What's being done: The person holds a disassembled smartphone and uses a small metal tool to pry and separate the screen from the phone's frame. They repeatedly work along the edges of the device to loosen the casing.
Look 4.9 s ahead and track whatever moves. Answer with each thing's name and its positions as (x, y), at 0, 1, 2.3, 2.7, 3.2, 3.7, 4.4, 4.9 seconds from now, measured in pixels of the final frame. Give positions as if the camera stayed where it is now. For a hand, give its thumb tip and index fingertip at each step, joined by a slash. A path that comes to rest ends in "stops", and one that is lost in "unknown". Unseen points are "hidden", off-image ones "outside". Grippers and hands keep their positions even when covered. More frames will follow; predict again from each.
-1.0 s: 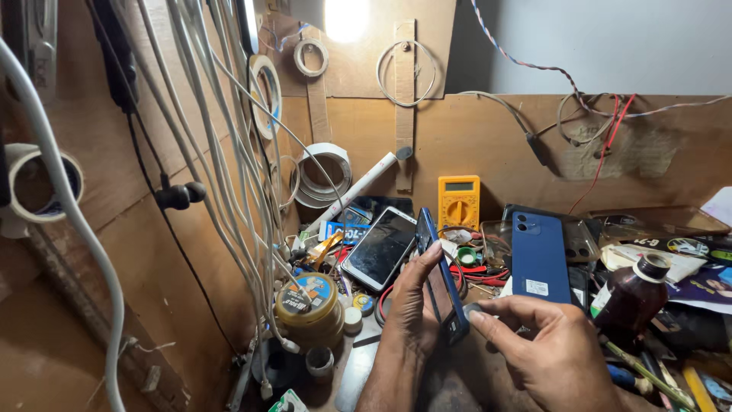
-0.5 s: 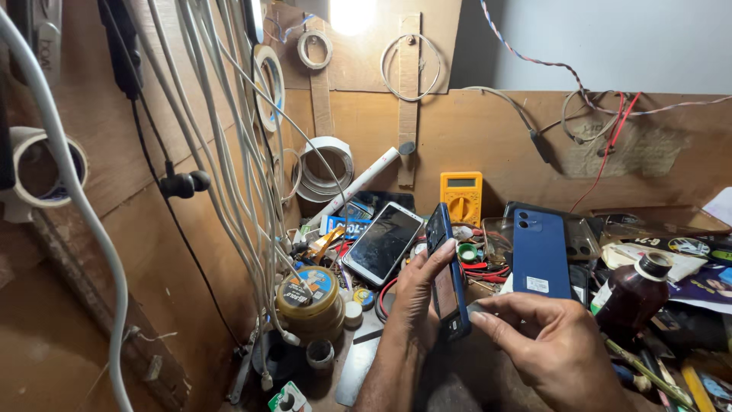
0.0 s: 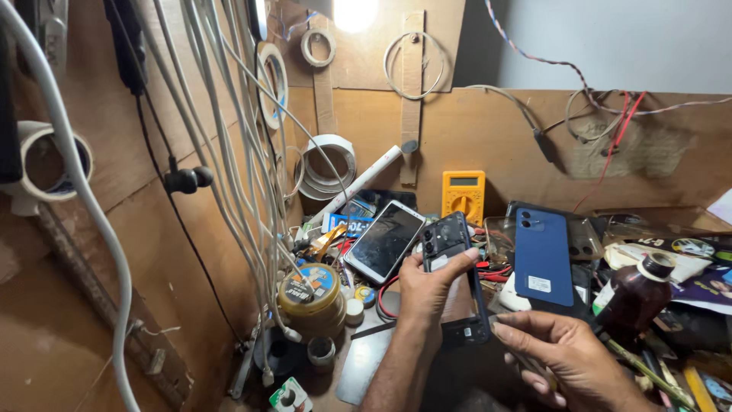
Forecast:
disassembled smartphone: (456, 282) (456, 283) (445, 281) (443, 283) (447, 287) (443, 291) (441, 281) (450, 279)
metal utility knife with yellow handle: (526, 359) (512, 348) (491, 316) (471, 306) (477, 315) (477, 323) (472, 313) (484, 319)
left hand: (473, 255)/(462, 246) (447, 258)/(424, 251) (424, 224)/(442, 248) (422, 225)/(451, 241) (429, 230)/(464, 239) (441, 232)/(471, 238) (432, 228)/(445, 259) (433, 225)/(452, 235)
right hand: (504, 328)/(496, 327) (507, 327)/(505, 327) (494, 304)/(492, 291) (468, 287)/(470, 265) (466, 288)/(462, 270) (463, 300)/(456, 286) (450, 297)/(458, 280) (475, 289)/(472, 276)

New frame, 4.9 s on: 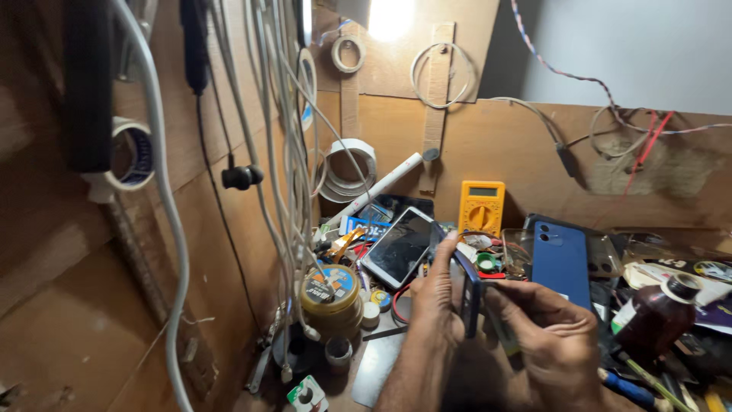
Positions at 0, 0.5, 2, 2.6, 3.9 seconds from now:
disassembled smartphone: (467, 286) (465, 284) (450, 262) (457, 254) (456, 254)
metal utility knife with yellow handle: (501, 327) (490, 323) (519, 335) stops
left hand: (453, 232)/(470, 243) (452, 234)/(469, 244) (439, 240)/(403, 245) (411, 235)/(448, 223) (415, 235)/(469, 225)
right hand: (494, 297)/(491, 283) (492, 297)/(494, 282) (519, 298)/(517, 291) (521, 301)/(518, 298) (515, 307)/(513, 310)

